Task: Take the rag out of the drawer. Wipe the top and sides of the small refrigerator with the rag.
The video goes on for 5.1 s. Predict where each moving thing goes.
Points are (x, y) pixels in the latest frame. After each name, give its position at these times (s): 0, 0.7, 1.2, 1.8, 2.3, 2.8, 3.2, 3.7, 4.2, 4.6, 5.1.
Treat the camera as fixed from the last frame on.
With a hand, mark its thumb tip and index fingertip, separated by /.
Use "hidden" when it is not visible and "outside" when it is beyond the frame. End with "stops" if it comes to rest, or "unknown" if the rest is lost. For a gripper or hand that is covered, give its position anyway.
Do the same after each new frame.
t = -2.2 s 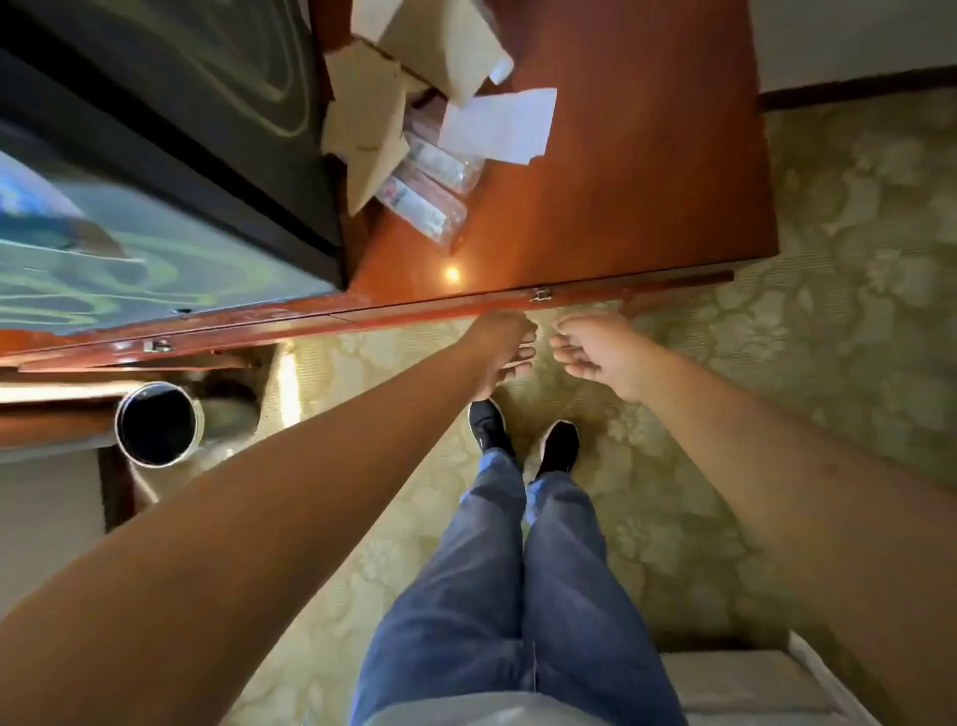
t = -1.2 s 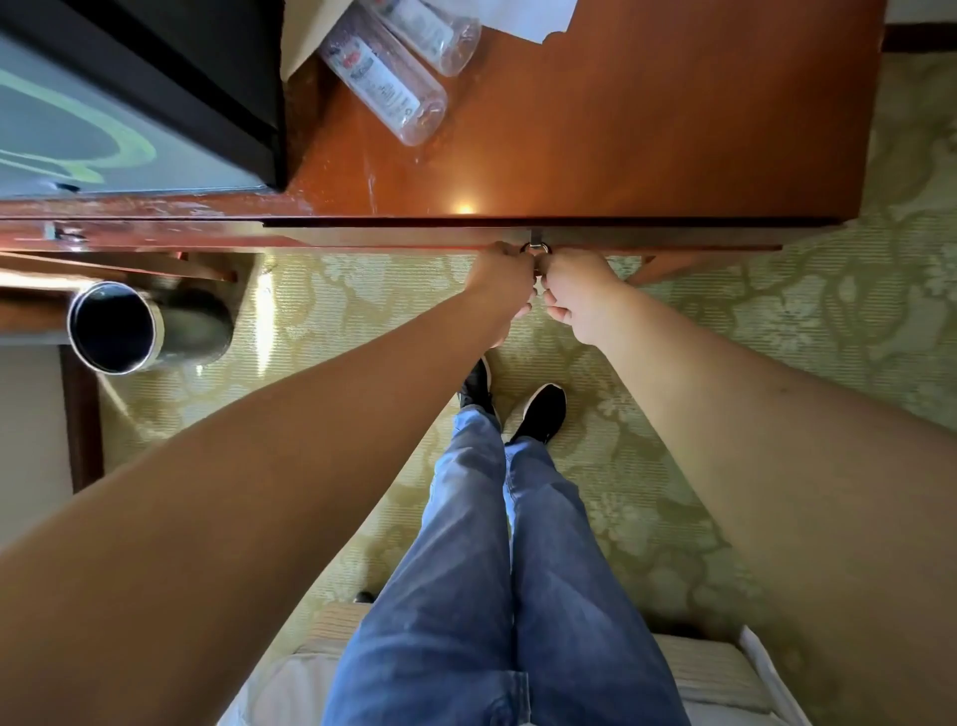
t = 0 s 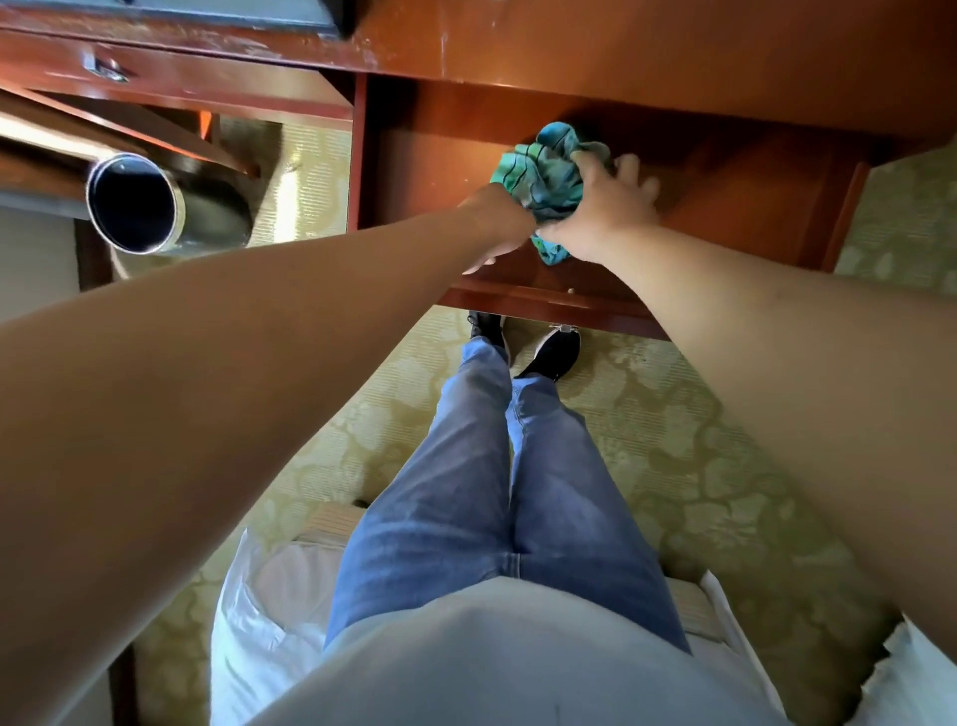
red-brown wooden drawer: (583, 277) (573, 262) (598, 147) (594, 127) stops
green and blue rag: (550, 183) (604, 200) (640, 251) (629, 203) outside hidden hidden hidden hidden hidden hidden
left hand: (522, 223)/(512, 216) (516, 337)/(509, 334) (530, 212)/(545, 170) (531, 169)/(543, 114) unknown
right hand: (539, 227)/(577, 160) (615, 191)/(610, 193) (645, 244)/(648, 256) (635, 187)/(634, 195) outside unknown

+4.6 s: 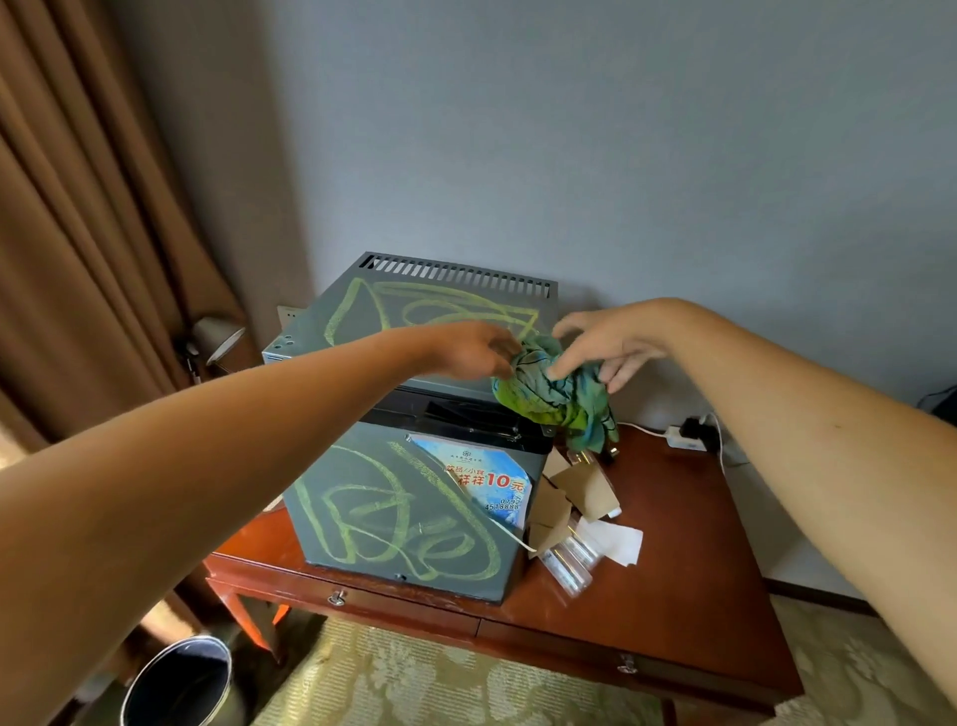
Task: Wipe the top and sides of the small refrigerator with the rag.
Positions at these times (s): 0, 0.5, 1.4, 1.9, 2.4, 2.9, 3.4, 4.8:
green and blue rag: (556, 389) (550, 396) (549, 331) (547, 321) (543, 365) (536, 348) (503, 297) (492, 377)
left hand: (510, 372)/(517, 352) (523, 387)/(522, 354) (522, 310)/(523, 294) (525, 305)/(523, 287) (506, 351)/(510, 323) (502, 328)/(506, 303) (479, 285)/(476, 270) (460, 359)/(460, 331)
right hand: (550, 381)/(550, 348) (528, 399)/(538, 351) (530, 320)/(539, 289) (529, 311)/(548, 283) (521, 353)/(542, 323) (521, 327)/(527, 299) (491, 279)/(496, 265) (482, 355)/(492, 319)

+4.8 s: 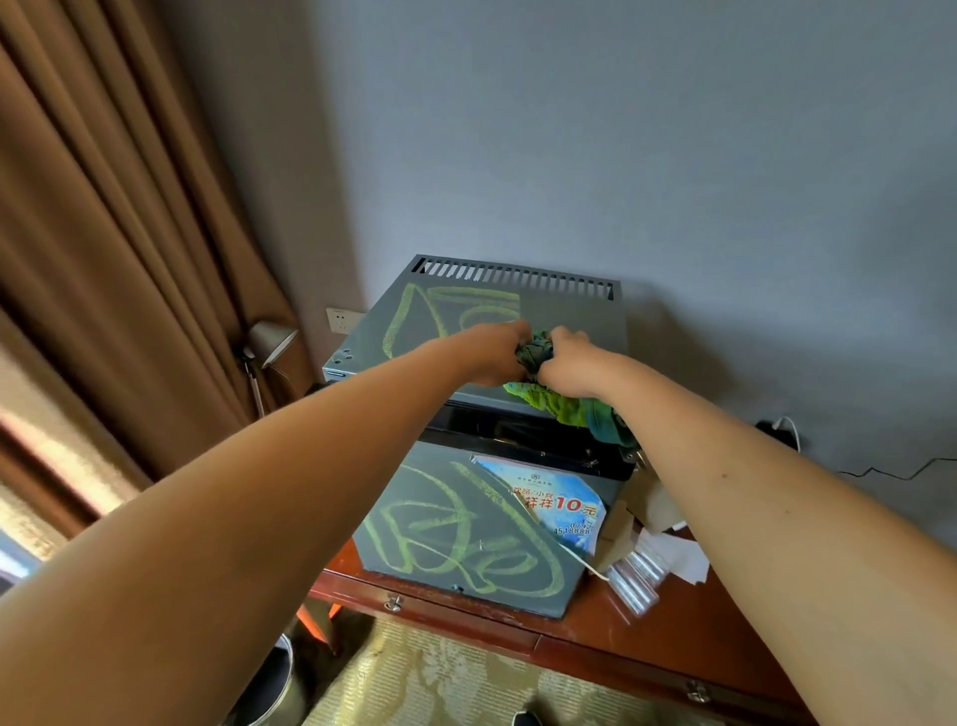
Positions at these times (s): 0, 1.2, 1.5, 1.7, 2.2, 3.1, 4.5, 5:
green and blue rag: (559, 392) (532, 322) (530, 358) (523, 380) (514, 356) (497, 305) (456, 291) (468, 306)
left hand: (525, 373)/(523, 342) (497, 304)/(497, 284) (493, 342)/(493, 320) (483, 359)/(486, 332) (477, 336)/(478, 323) (462, 285)/(460, 273) (436, 275)/(430, 264) (445, 291)/(439, 279)
right hand: (549, 369)/(556, 328) (519, 304)/(530, 275) (512, 340)/(527, 309) (507, 360)/(521, 324) (498, 336)/(507, 304) (486, 287)/(493, 264) (453, 274)/(453, 256) (462, 294)/(462, 261)

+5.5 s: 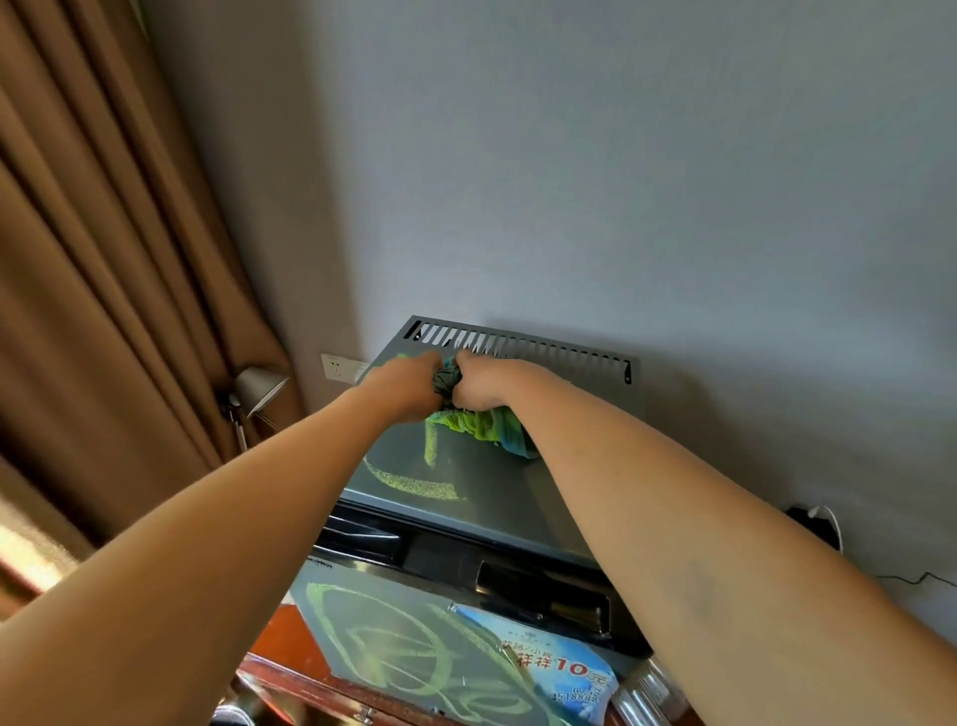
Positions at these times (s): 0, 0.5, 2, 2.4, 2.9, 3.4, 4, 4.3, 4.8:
green and blue rag: (470, 410) (443, 369) (423, 376) (412, 359) (416, 393) (424, 403) (422, 379) (448, 415) (478, 481)
left hand: (438, 393)/(432, 377) (414, 357)/(412, 343) (391, 362)/(382, 345) (384, 341)/(375, 333) (390, 381)/(374, 365) (383, 390)/(374, 378) (389, 362)/(381, 349) (409, 394)/(401, 376) (433, 457)/(424, 426)
right hand: (459, 397)/(466, 361) (437, 356)/(439, 339) (411, 357)/(412, 331) (398, 343)/(401, 323) (406, 377)/(399, 354) (412, 389)/(395, 371) (409, 361)/(408, 351) (426, 397)/(428, 385) (454, 456)/(456, 410)

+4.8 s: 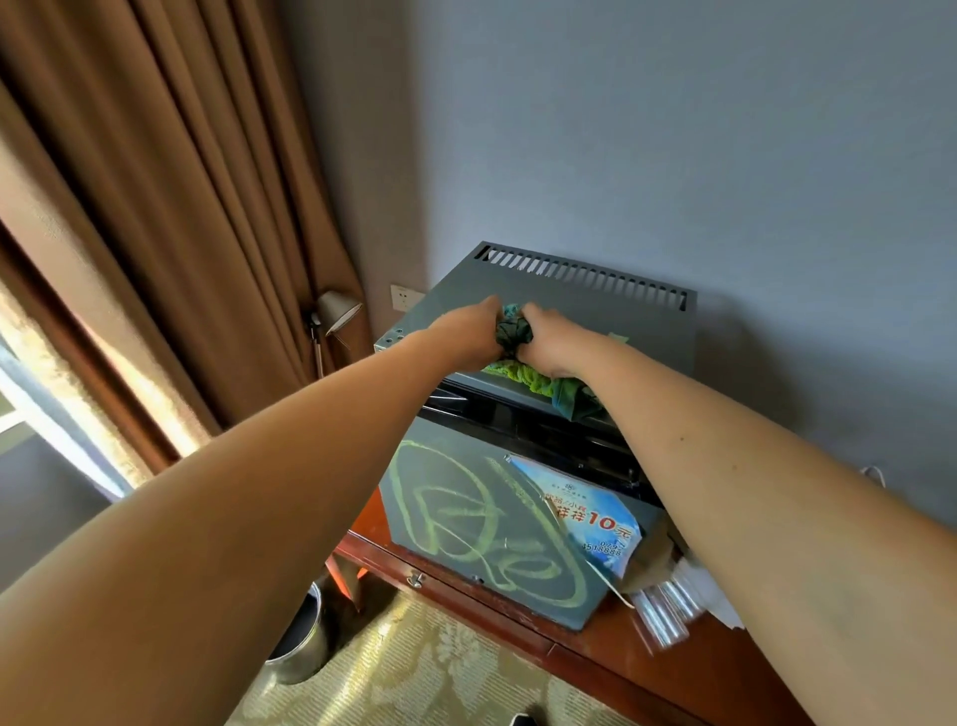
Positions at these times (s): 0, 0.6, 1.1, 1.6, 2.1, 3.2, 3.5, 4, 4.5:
green and blue rag: (535, 371) (526, 328) (529, 358) (531, 395) (507, 347) (486, 378) (485, 367) (483, 324) (474, 313)
left hand: (499, 344)/(493, 320) (496, 305)/(489, 290) (497, 336)/(491, 311) (489, 366)/(489, 338) (472, 319)/(468, 301) (442, 349)/(443, 323) (449, 340)/(446, 315) (447, 300)/(445, 280) (447, 288)/(440, 271)
right hand: (517, 347)/(520, 313) (513, 312)/(512, 292) (519, 342)/(520, 303) (519, 369)/(519, 322) (497, 325)/(496, 289) (473, 359)/(475, 314) (473, 347)/(477, 304) (473, 302)/(477, 273) (471, 293)/(471, 265)

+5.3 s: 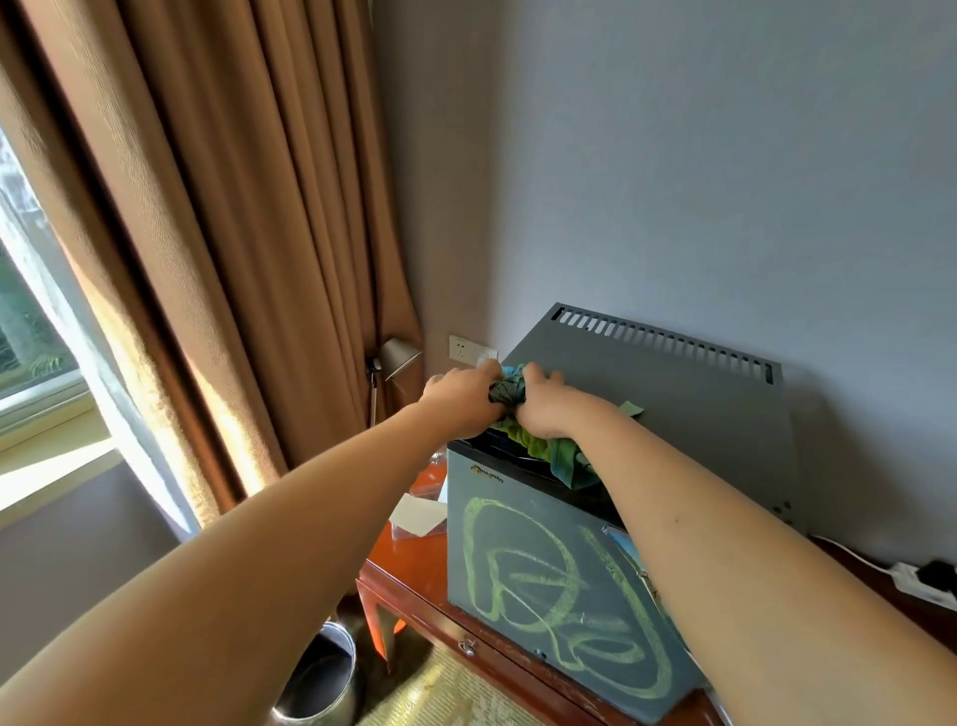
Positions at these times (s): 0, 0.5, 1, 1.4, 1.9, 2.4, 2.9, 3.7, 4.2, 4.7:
green and blue rag: (535, 428) (511, 388) (533, 349) (550, 322) (551, 320) (619, 338) (767, 384) (759, 395) (607, 338) (581, 336)
left hand: (503, 401)/(497, 375) (485, 363)/(481, 351) (513, 329)/(513, 315) (531, 309)/(532, 295) (535, 293)/(538, 291) (600, 315)/(599, 313) (745, 360)/(737, 357) (727, 366)/(723, 351) (582, 318)/(572, 318) (556, 315)/(554, 317)
right hand: (530, 411)/(527, 371) (500, 368)/(499, 339) (530, 332)/(533, 306) (551, 312)/(554, 298) (549, 303)/(554, 290) (616, 323)/(617, 329) (772, 363)/(770, 365) (755, 371)/(756, 368) (602, 318)/(603, 321) (580, 318)/(579, 320)

